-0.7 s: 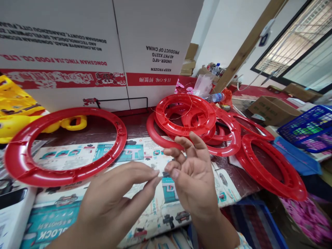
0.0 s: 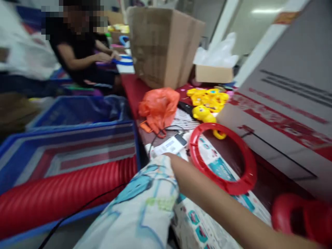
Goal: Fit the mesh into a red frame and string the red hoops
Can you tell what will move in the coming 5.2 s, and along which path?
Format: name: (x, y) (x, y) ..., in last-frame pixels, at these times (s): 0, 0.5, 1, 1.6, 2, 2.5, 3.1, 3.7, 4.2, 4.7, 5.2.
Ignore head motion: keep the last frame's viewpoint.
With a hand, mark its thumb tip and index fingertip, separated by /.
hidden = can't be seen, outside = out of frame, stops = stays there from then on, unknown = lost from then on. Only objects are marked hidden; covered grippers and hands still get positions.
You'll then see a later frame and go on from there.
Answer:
red plastic ring frame: (222, 158) (222, 158) (223, 166) (211, 151) (215, 155) (213, 157) stops

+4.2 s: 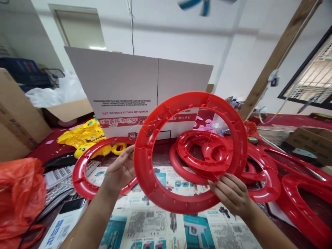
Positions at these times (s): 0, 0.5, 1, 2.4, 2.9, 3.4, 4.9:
red plastic ring frame: (190, 151) (204, 150) (192, 151) (128, 152) (103, 167) (124, 172) (141, 175)
left hand: (130, 152)/(134, 149) (75, 113)/(105, 115) (141, 147)/(155, 137) (139, 169)/(147, 198) (153, 199)/(163, 179) (145, 181)/(158, 191) unknown
right hand: (216, 186)/(211, 188) (240, 188)/(231, 186) (227, 175)/(223, 179) (162, 174)/(162, 176) (171, 183)/(163, 177) (167, 192)/(165, 190) (163, 198)/(160, 200)

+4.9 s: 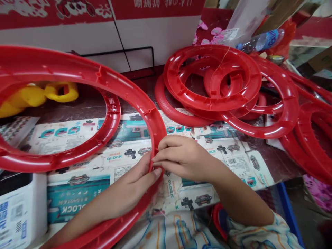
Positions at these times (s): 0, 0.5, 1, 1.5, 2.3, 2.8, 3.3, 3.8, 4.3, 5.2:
red plastic ring frame: (60, 156) (55, 149) (58, 152) (63, 160) (81, 154) (81, 157) (76, 161) (77, 175) (77, 172) (70, 171)
right hand: (157, 159)/(153, 160) (155, 157)/(157, 158) (154, 160)/(156, 158) (161, 150)/(165, 153) (160, 143)/(165, 146) (157, 147)/(157, 148) (155, 155)/(155, 156) (155, 151)/(157, 150) (158, 148)/(156, 149) (161, 146)/(158, 147)

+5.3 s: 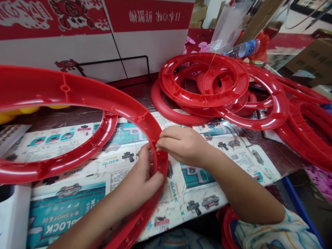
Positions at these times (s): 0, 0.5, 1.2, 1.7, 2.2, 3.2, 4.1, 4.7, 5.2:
red plastic ring frame: (62, 169) (73, 183) (65, 185) (69, 185) (78, 181) (91, 179) (95, 178) (89, 192) (79, 195)
left hand: (162, 167)/(159, 144) (163, 160)/(159, 146) (161, 169)/(162, 152) (165, 178)/(167, 159) (171, 170)/(166, 148) (167, 164)/(165, 153) (167, 171)/(164, 150) (173, 175)/(170, 155) (167, 170)/(158, 152)
right hand: (161, 144)/(160, 146) (158, 150)/(157, 152) (162, 145)/(158, 150) (163, 154)/(161, 156) (163, 153)/(161, 156) (161, 157)/(161, 162) (164, 156)/(163, 162) (161, 150)/(160, 155) (160, 155)/(161, 158)

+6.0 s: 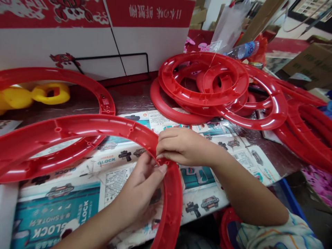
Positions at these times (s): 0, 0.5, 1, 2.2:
red plastic ring frame: (78, 201) (74, 202) (82, 207) (82, 201)
left hand: (166, 160)/(163, 149) (169, 174)/(168, 157) (174, 173)/(169, 158) (168, 161)/(165, 152)

